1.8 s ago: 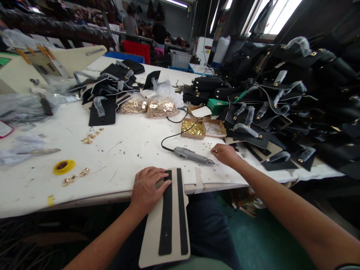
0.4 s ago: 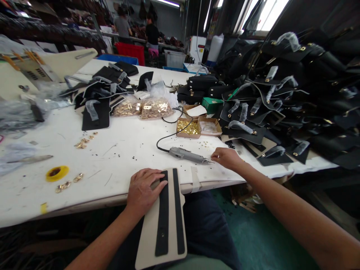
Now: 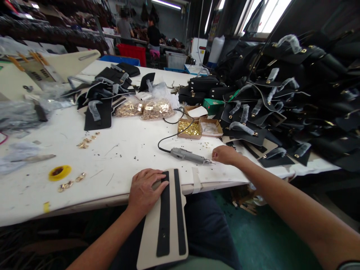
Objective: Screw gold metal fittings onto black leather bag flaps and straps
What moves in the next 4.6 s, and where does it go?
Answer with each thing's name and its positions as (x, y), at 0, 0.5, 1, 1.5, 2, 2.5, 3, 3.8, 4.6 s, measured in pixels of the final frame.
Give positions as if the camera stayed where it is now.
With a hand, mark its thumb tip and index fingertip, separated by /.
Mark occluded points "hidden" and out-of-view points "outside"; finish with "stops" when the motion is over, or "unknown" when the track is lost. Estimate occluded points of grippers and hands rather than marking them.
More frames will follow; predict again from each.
beige bag flap with black straps: (164, 218) (164, 217) (164, 218) (164, 218) (164, 219) (164, 218) (164, 216) (164, 210) (167, 206)
right hand: (215, 159)/(214, 159) (215, 159)/(214, 159) (214, 158)/(210, 156) (210, 141)/(210, 142) (210, 143)/(210, 144) (210, 144)/(209, 145) (223, 143)/(220, 143) (229, 161)/(226, 162) (228, 162)/(225, 162)

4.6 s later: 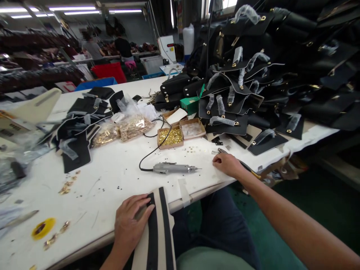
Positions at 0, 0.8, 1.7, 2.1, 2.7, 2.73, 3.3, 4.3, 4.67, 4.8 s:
beige bag flap with black straps: (155, 235) (154, 242) (154, 244) stops
right hand: (216, 163)/(214, 164) (216, 163)/(216, 163) (217, 164)/(216, 164) (218, 164)/(217, 166) (217, 164)/(216, 165) (216, 163)/(215, 165) (192, 152)/(193, 153) (193, 154)/(193, 154) (193, 155)/(193, 156) (191, 156)/(191, 158)

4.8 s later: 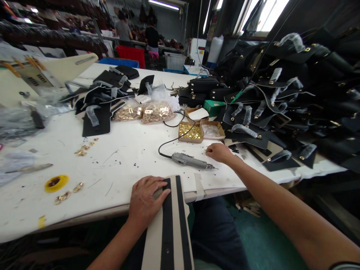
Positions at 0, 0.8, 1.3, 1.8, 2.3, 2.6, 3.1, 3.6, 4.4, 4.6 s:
right hand: (209, 154)/(208, 155) (233, 163)/(230, 162) (231, 164)/(228, 163) (230, 164)/(228, 165) (212, 147)/(211, 147) (210, 148)/(210, 148) (211, 149)/(209, 150) (214, 146)/(213, 146) (228, 167)/(227, 167) (229, 166)/(229, 167)

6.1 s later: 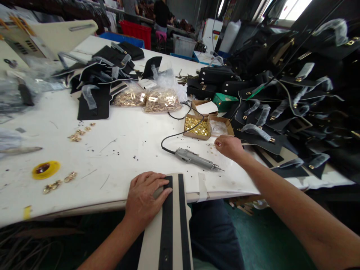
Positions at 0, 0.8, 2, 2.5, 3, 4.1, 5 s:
right hand: (217, 144)/(217, 146) (214, 148)/(213, 150) (216, 148)/(213, 149) (210, 149)/(210, 149) (212, 148)/(212, 149) (213, 143)/(214, 144) (211, 149)/(209, 148)

